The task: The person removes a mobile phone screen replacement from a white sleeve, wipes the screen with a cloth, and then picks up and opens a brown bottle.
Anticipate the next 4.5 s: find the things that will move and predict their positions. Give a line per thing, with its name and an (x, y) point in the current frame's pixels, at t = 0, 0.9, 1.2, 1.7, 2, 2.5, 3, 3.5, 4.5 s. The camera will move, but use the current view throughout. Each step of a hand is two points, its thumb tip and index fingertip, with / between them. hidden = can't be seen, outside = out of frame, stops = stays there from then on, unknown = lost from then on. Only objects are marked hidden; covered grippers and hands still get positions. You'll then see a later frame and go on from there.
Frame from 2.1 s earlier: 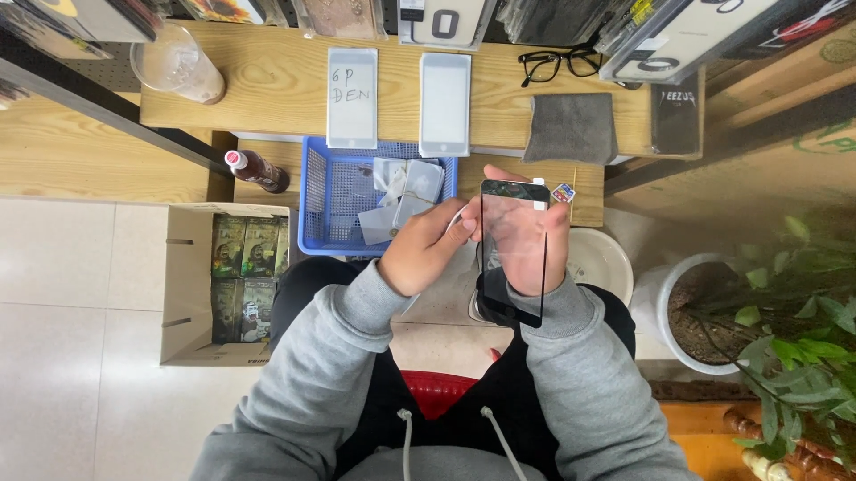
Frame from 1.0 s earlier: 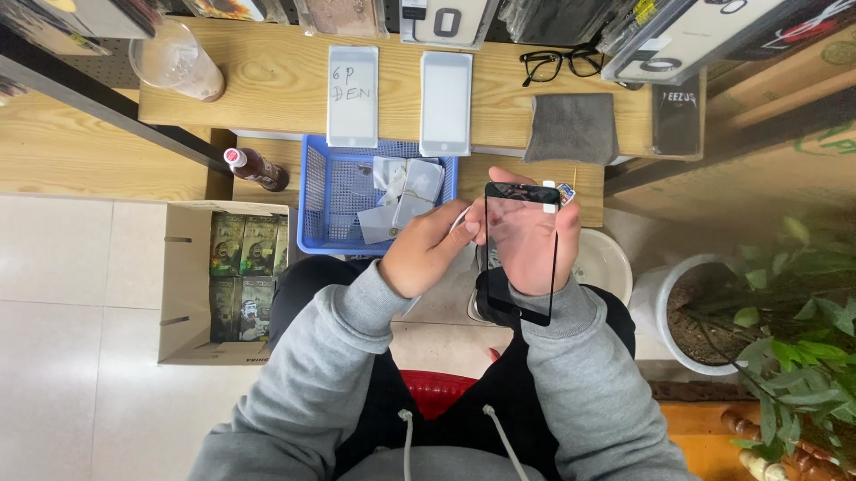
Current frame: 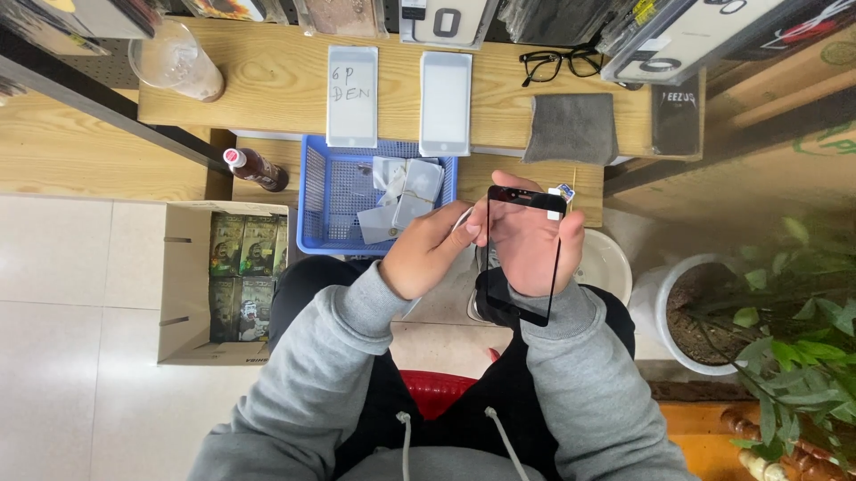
right hand: (590, 218)/(497, 173) (586, 212)/(495, 171) (581, 209)/(493, 171) (576, 210)/(491, 172) (575, 213)/(492, 172) (572, 217)/(491, 175) (574, 216)/(492, 173) (576, 214)/(491, 172) (593, 200)/(505, 167)

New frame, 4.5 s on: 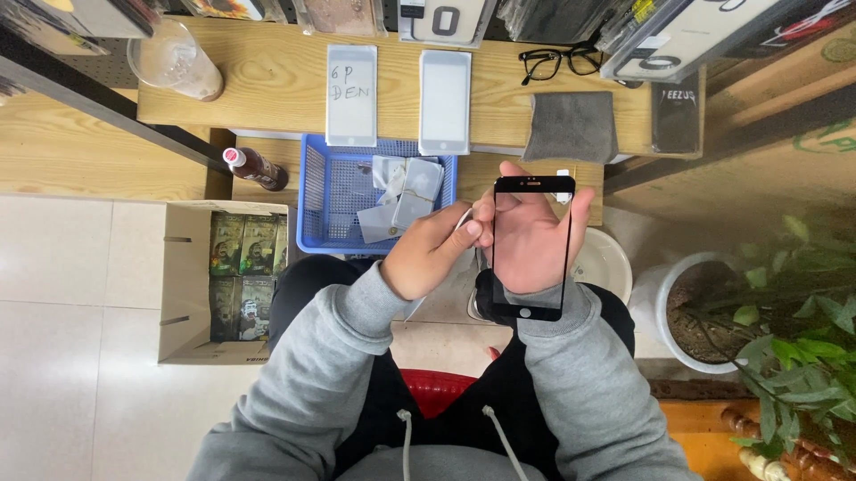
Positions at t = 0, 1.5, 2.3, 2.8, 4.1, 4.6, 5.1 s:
black-bordered glass phone screen: (531, 247) (525, 251) (523, 251) (523, 251) (575, 207) (562, 209) (527, 215)
white sleeve marked 6P: (456, 230) (458, 229) (458, 230) (458, 230) (447, 257) (454, 287) (472, 305)
left hand: (478, 217)/(483, 232) (475, 216)/(485, 222) (474, 216)/(485, 221) (473, 219)/(486, 221) (469, 221)/(468, 232) (492, 256)/(483, 271) (501, 265)/(496, 275)
right hand: (592, 198)/(504, 165) (590, 206)/(499, 168) (591, 203)/(499, 167) (588, 202)/(497, 166) (656, 179)/(606, 119) (637, 175)/(581, 124) (598, 172)/(557, 125)

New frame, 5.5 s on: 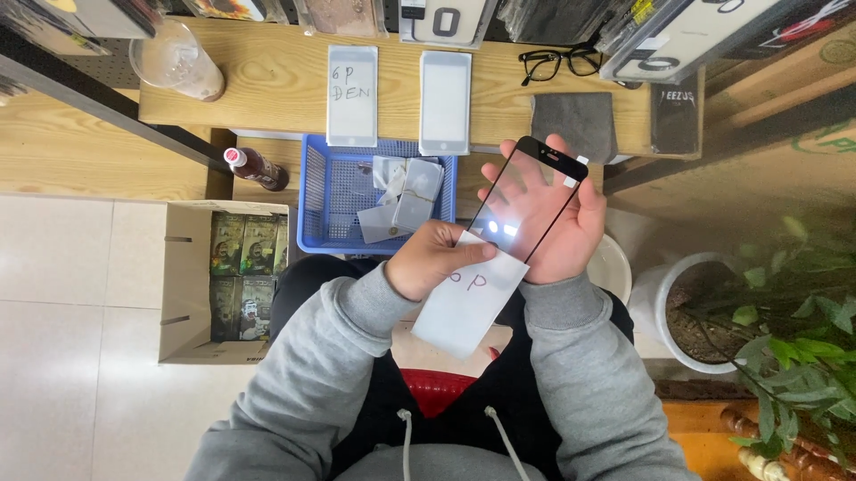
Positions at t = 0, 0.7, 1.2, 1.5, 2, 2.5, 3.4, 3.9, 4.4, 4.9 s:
black-bordered glass phone screen: (520, 215) (544, 219) hidden hidden hidden hidden hidden hidden hidden hidden
white sleeve marked 6P: (469, 294) (499, 296) (473, 268) (463, 259) (428, 220) (399, 200) (442, 195) (348, 88) (352, 92) (356, 95)
left hand: (496, 251)/(492, 260) (490, 247)/(549, 294) (453, 220)/(525, 248) (460, 230)/(505, 239) (421, 169)/(427, 187) (345, 145)/(376, 136) (443, 194)/(425, 163) (337, 118)/(337, 101) (362, 130)/(340, 102) (251, 155)/(228, 142)
right hand: (590, 181)/(558, 138) (615, 173)/(583, 142) (545, 184)/(491, 178) (525, 198)/(479, 184) (451, 213)/(454, 191) (414, 257)/(413, 274) (532, 159)/(518, 160) (459, 200)/(454, 192) (445, 219)/(440, 208) (443, 233)/(438, 214)

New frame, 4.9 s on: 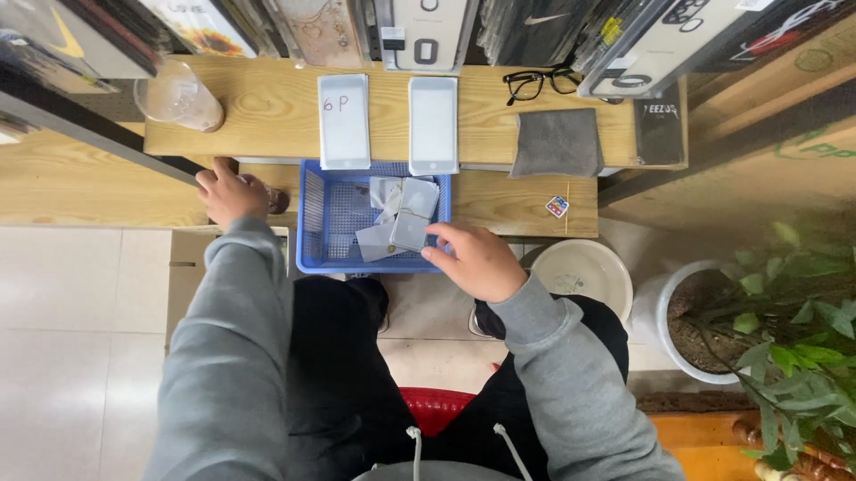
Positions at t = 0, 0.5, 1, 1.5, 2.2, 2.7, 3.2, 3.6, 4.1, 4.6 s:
brown drink bottle: (265, 196) (261, 201) (438, 320) (432, 272) (453, 323) (426, 282) (440, 266) (429, 266) (121, 166) (79, 155)
white and red bottle cap: (245, 179) (237, 200) (419, 344) (416, 274) (452, 321) (418, 297) (368, 252) hidden hidden hidden
left hand: (250, 181)/(228, 170) (247, 207)/(234, 192) (443, 341)/(414, 312) (427, 240)/(409, 224) (435, 314)/(439, 296) (417, 265)/(422, 244) (371, 237)/(376, 234) (447, 289)/(416, 249) (159, 198)/(104, 184) (107, 193)/(53, 160)
right hand: (430, 252)/(426, 232) (420, 253)/(416, 232) (442, 350)/(407, 310) (406, 287)/(411, 243) (432, 352)/(417, 314) (409, 305)/(404, 261) (407, 281)/(414, 232) (403, 286)/(416, 205) (416, 239)/(413, 223) (412, 245)/(408, 230)

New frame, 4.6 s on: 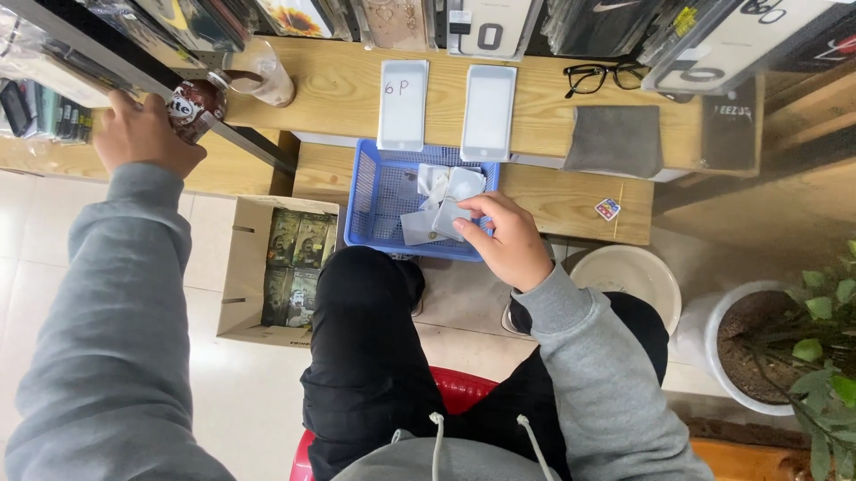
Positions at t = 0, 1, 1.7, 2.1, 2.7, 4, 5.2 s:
brown drink bottle: (178, 115) (169, 80) (162, 61) (157, 54) (158, 52) (161, 64) (170, 98)
left hand: (194, 153)/(155, 120) (165, 104)/(152, 71) (168, 50)/(163, 42) (164, 43)/(161, 36) (159, 45)/(154, 33) (153, 61)/(149, 52) (174, 130)/(143, 94)
right hand: (459, 222)/(456, 208) (450, 238)/(452, 221) (446, 253)/(444, 228) (445, 257)/(443, 232) stops

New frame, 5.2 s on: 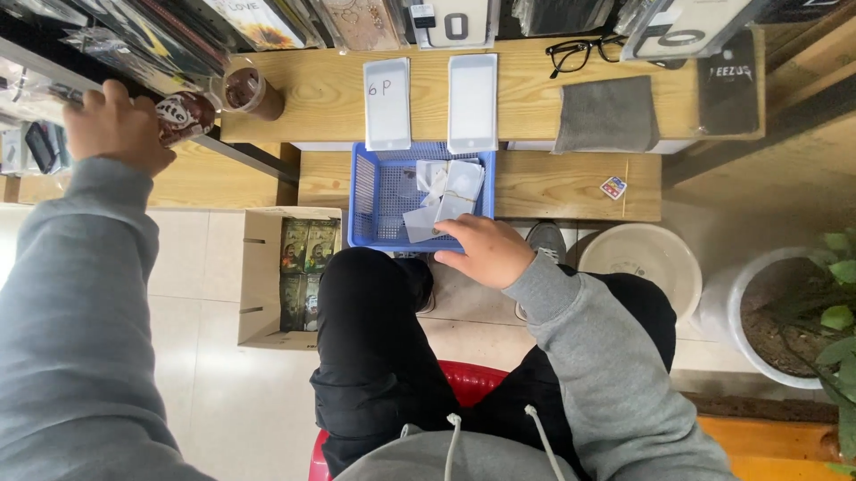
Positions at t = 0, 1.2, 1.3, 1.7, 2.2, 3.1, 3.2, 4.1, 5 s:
brown drink bottle: (163, 122) (270, 135) (333, 146) (506, 181) (469, 204) (472, 204) (470, 206) (469, 200) (472, 197)
white and red bottle cap: hidden hidden hidden (434, 172) (397, 141) (445, 149) (444, 156) stops
left hand: (170, 152)/(138, 121) (298, 157)/(257, 149) (356, 175)/(317, 147) (444, 197)/(447, 145) (359, 131)/(406, 125) (430, 154)/(444, 142) stops
right hand: (439, 255)/(437, 226) (435, 249)/(433, 222) (430, 230)/(431, 196) (476, 197)/(507, 143) (445, 228)/(465, 168) (449, 221)/(469, 172) (449, 224)/(466, 177) (443, 215)/(474, 166) (444, 210)/(479, 161)

